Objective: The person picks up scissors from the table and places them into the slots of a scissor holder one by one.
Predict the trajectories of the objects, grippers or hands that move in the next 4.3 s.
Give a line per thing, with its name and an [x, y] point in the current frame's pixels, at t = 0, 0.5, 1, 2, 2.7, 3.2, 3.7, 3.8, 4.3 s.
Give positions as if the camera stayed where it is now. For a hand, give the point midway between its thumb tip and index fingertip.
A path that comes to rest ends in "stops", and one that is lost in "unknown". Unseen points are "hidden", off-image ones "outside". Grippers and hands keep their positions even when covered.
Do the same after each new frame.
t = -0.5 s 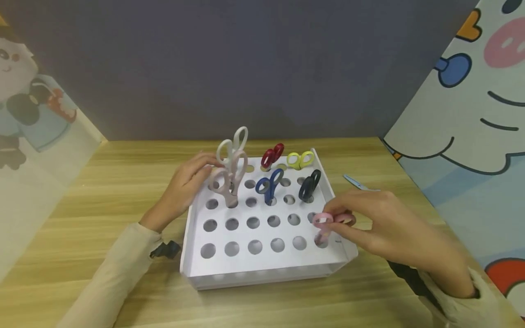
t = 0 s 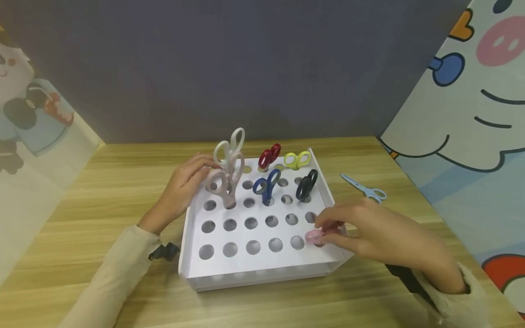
light blue scissors: [366, 190] [366, 190] [366, 190] [361, 188] [355, 192] [354, 189] [357, 182] [357, 180] [355, 170]
right hand: [323, 238] [357, 182] [371, 172] [373, 192] [372, 196] [370, 192] [368, 181] [367, 178] [368, 160]

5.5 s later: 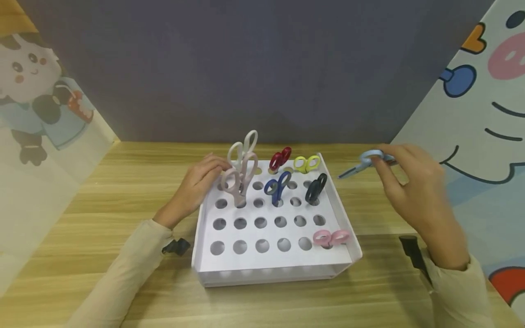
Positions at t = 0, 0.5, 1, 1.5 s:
light blue scissors: [364, 164] [348, 173] [301, 199] hidden
right hand: [377, 155] [366, 166] [316, 193] unknown

